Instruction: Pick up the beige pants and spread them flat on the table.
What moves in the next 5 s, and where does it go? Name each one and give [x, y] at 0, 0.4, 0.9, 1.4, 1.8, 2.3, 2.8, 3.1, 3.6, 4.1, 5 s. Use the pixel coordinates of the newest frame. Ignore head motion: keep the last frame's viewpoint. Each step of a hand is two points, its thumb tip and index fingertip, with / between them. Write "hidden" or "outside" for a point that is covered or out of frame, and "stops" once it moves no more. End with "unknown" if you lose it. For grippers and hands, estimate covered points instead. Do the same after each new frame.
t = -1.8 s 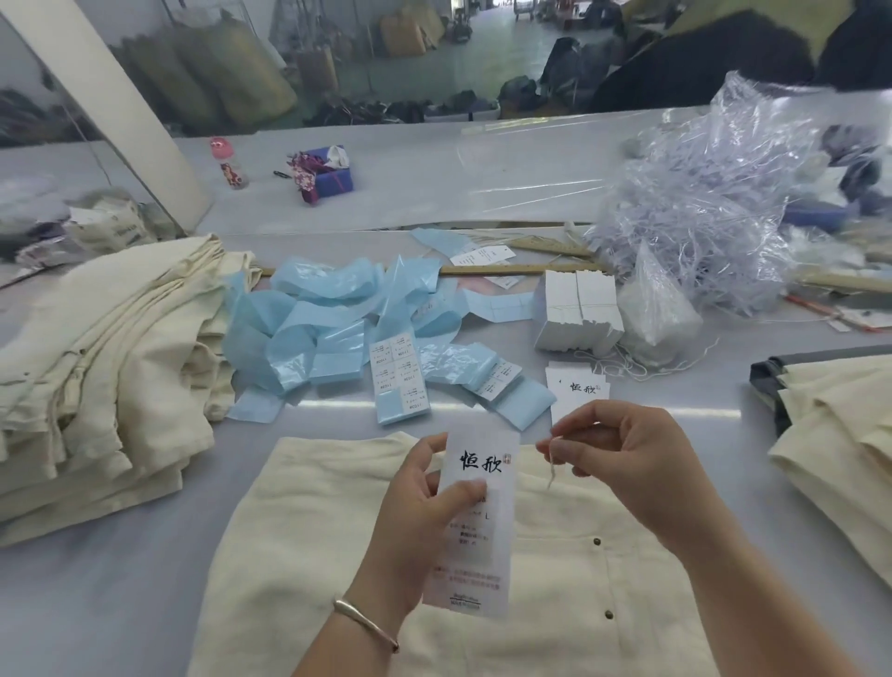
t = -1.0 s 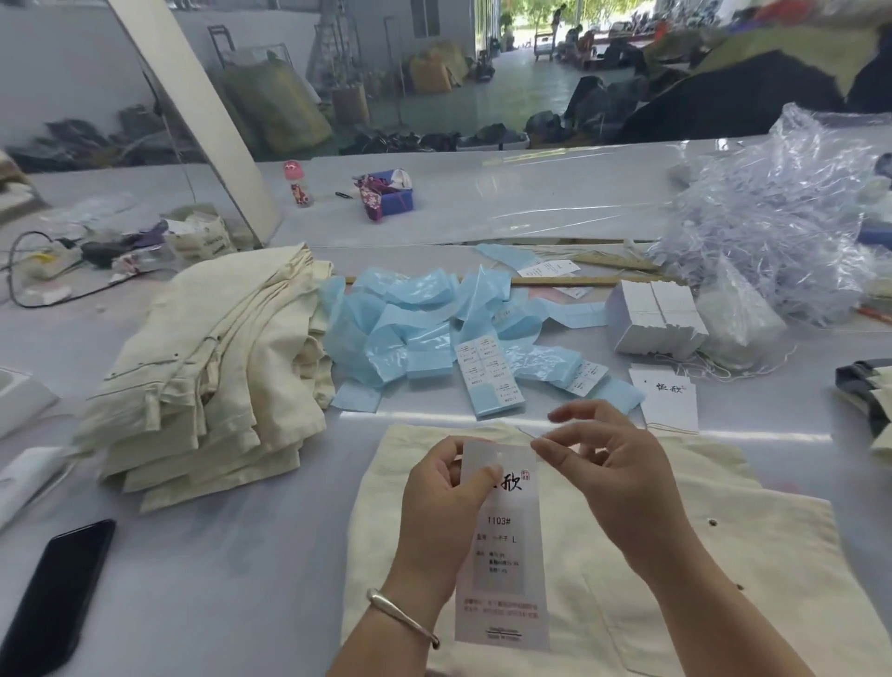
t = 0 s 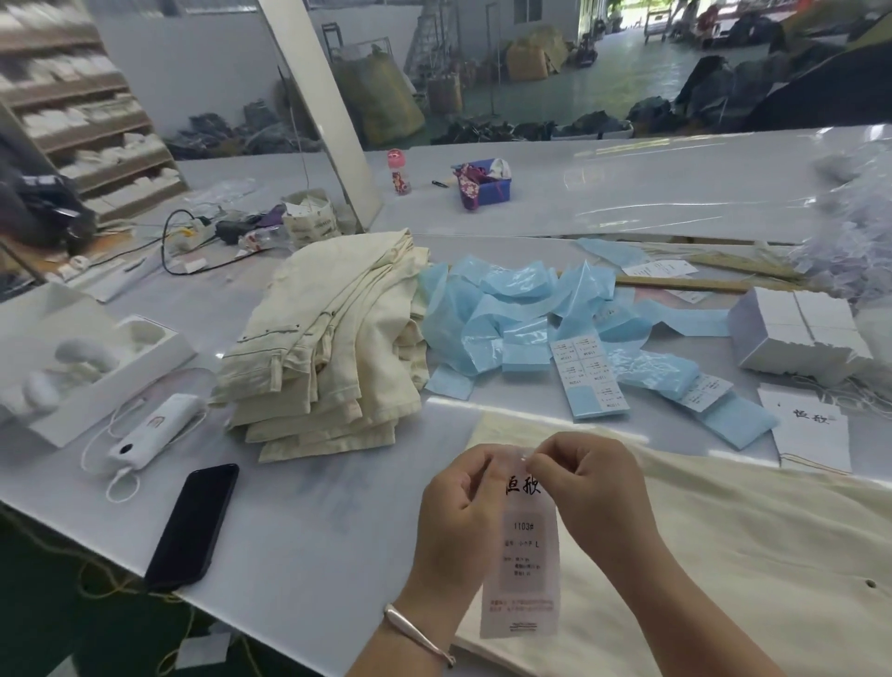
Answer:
beige pants: [711, 572] [711, 572] [711, 572] [711, 572] [711, 572] [739, 580] [765, 594] [762, 595] [779, 583] stops
white printed hang tag: [521, 544] [522, 514] [651, 545] outside outside outside outside outside outside outside outside
thin white tag string: [527, 459] [510, 464] [561, 455] outside outside outside outside outside outside outside outside
left hand: [505, 447]/[535, 458] [503, 463]/[495, 450] [556, 446]/[548, 429] [890, 564]/outside outside outside outside outside outside outside outside
right hand: [531, 456]/[535, 481] [515, 464]/[509, 465] [564, 458]/[570, 467] outside outside outside outside outside outside outside outside

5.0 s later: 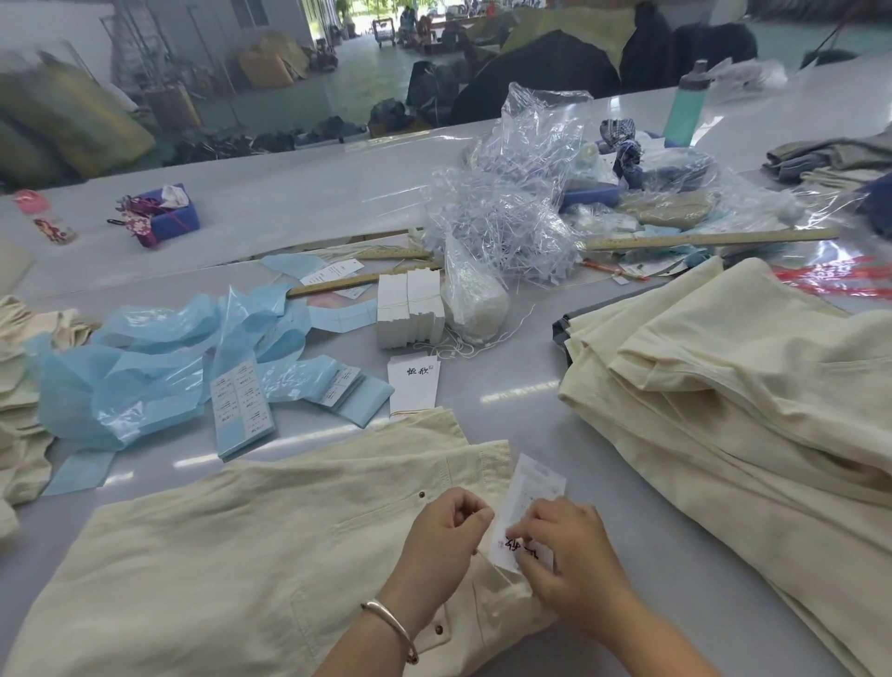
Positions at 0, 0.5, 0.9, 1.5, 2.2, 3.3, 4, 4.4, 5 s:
beige pants: [286, 565] [286, 565] [286, 565] [286, 565] [286, 565] [286, 565] [286, 565] [286, 565] [279, 595]
white printed hang tag: [525, 514] [532, 507] [542, 515] [533, 540] [536, 549] [538, 560] [547, 594] [529, 600] hidden
thin white tag string: [488, 547] [507, 547] [512, 547] [512, 550] [517, 549] [516, 546] [521, 558] [485, 574] hidden
left hand: [488, 511]/[491, 521] [499, 545]/[502, 540] [505, 548]/[503, 555] [510, 547]/[510, 558] [513, 542]/[513, 553] [512, 534]/[519, 538] [531, 555]/[509, 548] [411, 521]/[400, 533] [98, 630]/outside
right hand: [517, 552]/[505, 538] [508, 574]/[502, 565] [512, 565]/[521, 570] [519, 552]/[521, 540] [522, 552]/[526, 541] [518, 552]/[527, 541] [518, 563]/[529, 550] [472, 511]/[473, 509] [315, 544]/[326, 442]

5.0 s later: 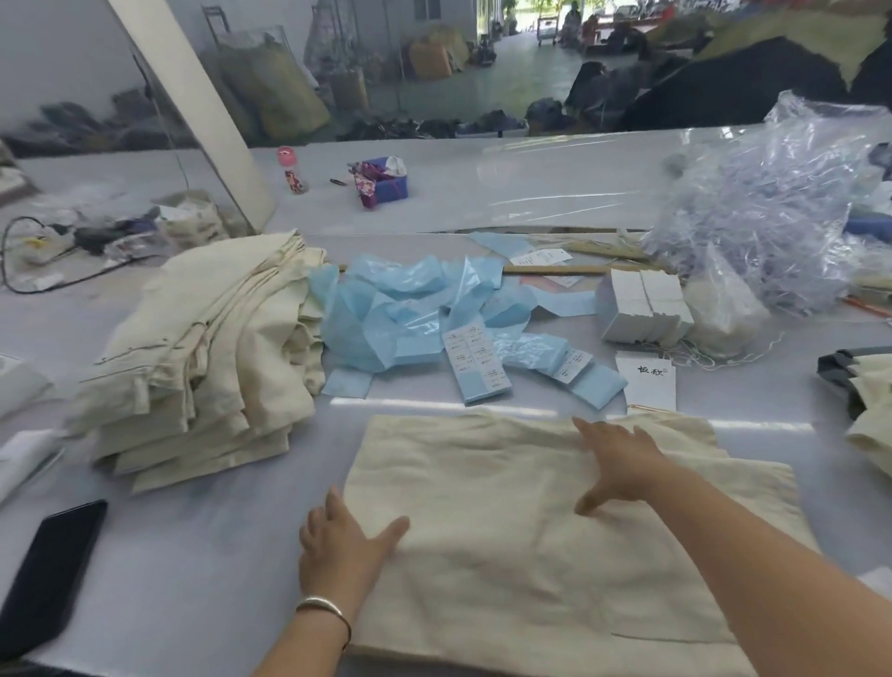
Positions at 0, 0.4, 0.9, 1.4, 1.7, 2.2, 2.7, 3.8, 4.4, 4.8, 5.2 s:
beige pants: [557, 537] [598, 616] outside outside outside outside stops
beige pants: [181, 307] [181, 307] [181, 307] [181, 307] [181, 307] [181, 307] [181, 307] [220, 319] [202, 334] [215, 349] [230, 365]
left hand: [406, 514]/[330, 485] [425, 529]/[417, 513] outside outside outside [891, 325]/outside [200, 317]/[193, 322] [135, 338]/[134, 348] [48, 296]/[82, 287] unknown
right hand: [574, 504]/[578, 414] [642, 523]/[648, 516] unknown

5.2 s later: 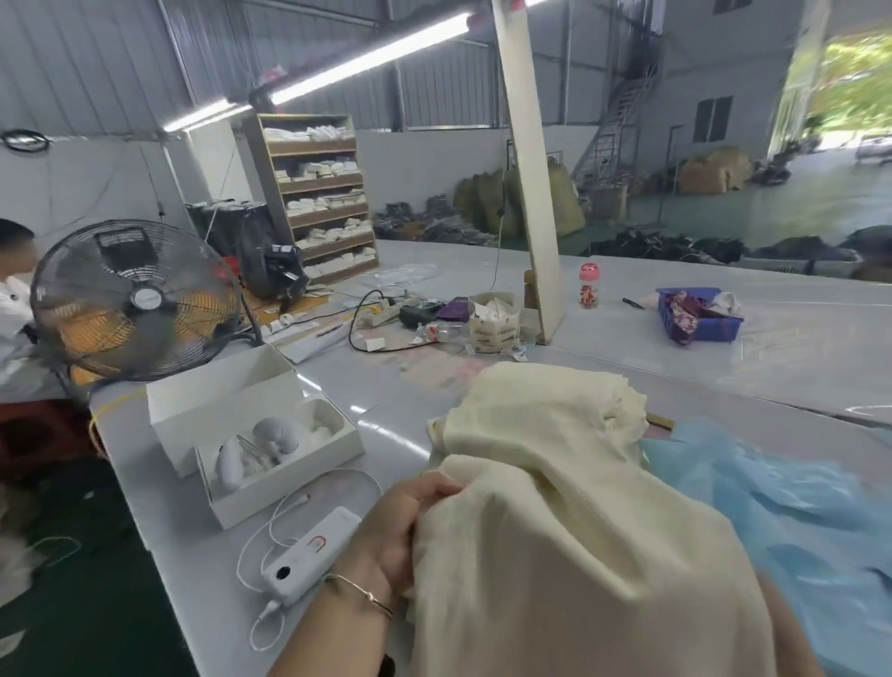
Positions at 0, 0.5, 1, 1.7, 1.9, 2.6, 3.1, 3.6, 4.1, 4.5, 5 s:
beige pants: [585, 572] outside hidden hidden hidden hidden outside outside outside outside outside
left hand: [472, 496]/[491, 491] outside/[526, 628] unknown

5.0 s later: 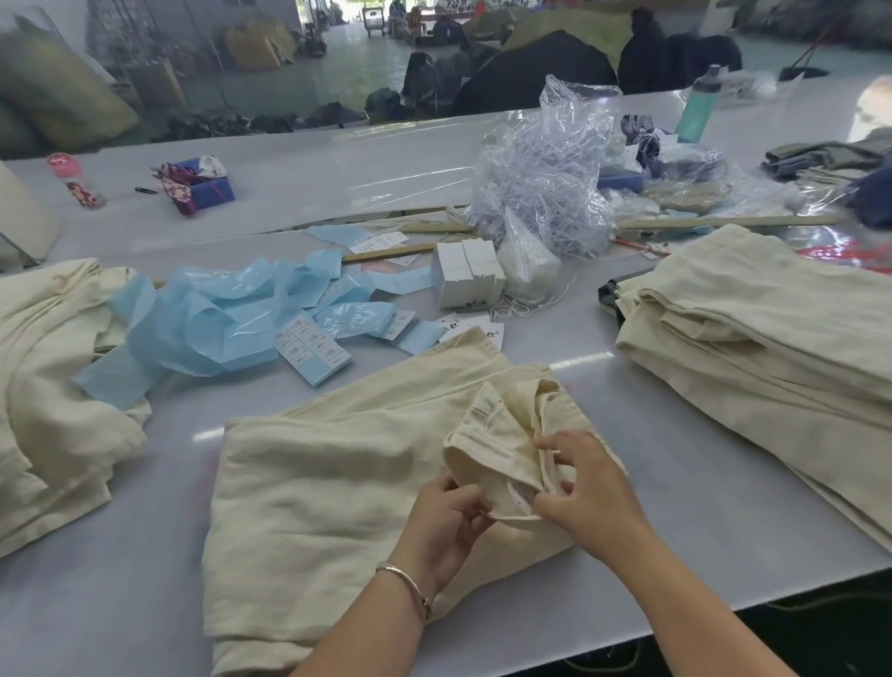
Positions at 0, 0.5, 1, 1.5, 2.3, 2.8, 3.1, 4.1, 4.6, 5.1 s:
beige pants: [390, 489] [392, 490] [407, 487] [424, 435] stops
blue sticker backing strip: [223, 332] [223, 332] [223, 332] [223, 332] [231, 328] [240, 349] [229, 347] [225, 345] [231, 347] [232, 363]
small white size sticker: hidden hidden hidden hidden [273, 322] [264, 339] [257, 351] [237, 337] [228, 334] [308, 320]
left hand: [488, 510]/[497, 480] [500, 518]/[504, 500] [498, 465]/[520, 484] [250, 412]/[263, 416] [229, 365]/[242, 344] [202, 381]/[216, 365] [222, 335]/[189, 321] [216, 318]/[213, 307] [220, 323]/[212, 308] [188, 349]/[189, 354]
right hand: [532, 497]/[531, 440] [508, 509]/[513, 462] [492, 446]/[495, 432] [340, 405]/[329, 391] [269, 343]/[277, 332] [262, 360]/[247, 342] [249, 370]/[229, 349] [236, 331]/[237, 318] [232, 328]/[228, 325] [321, 311]/[319, 317]

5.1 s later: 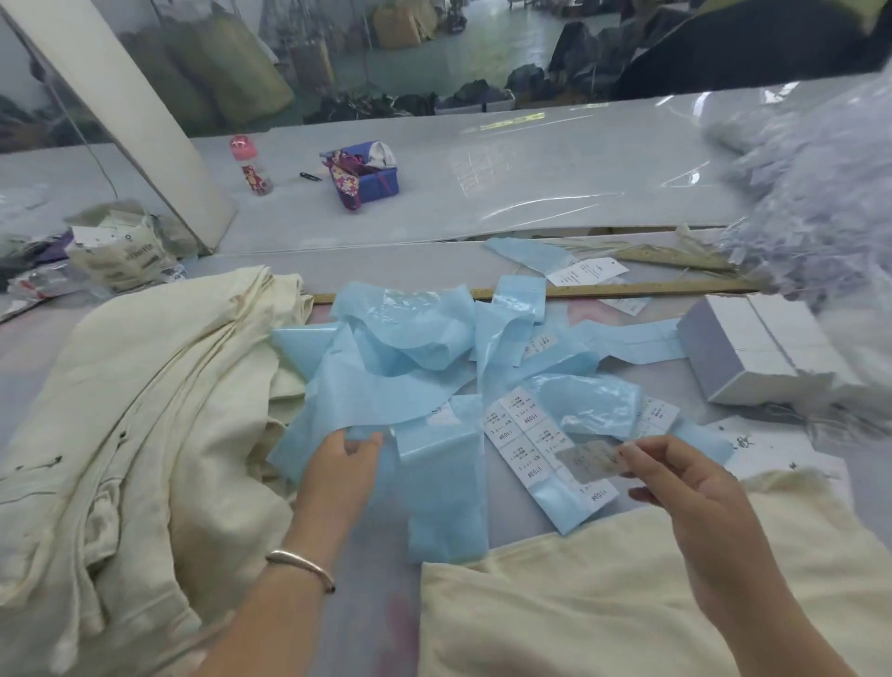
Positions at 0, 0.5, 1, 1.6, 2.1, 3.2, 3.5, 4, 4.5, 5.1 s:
small white size sticker: [591, 461] [855, 649] outside [798, 551] [798, 573] outside outside outside outside outside
white printed hang tag: [815, 474] [815, 474] [815, 474] [753, 459] [764, 446] outside outside outside outside outside
left hand: [377, 433]/[375, 439] [807, 610]/[811, 616] outside [782, 559]/[779, 560] [804, 578]/[774, 577] outside outside outside outside outside
right hand: [620, 452]/[613, 461] [866, 553]/[866, 613] outside [746, 445]/[745, 416] [767, 424]/[777, 431] outside outside outside outside outside

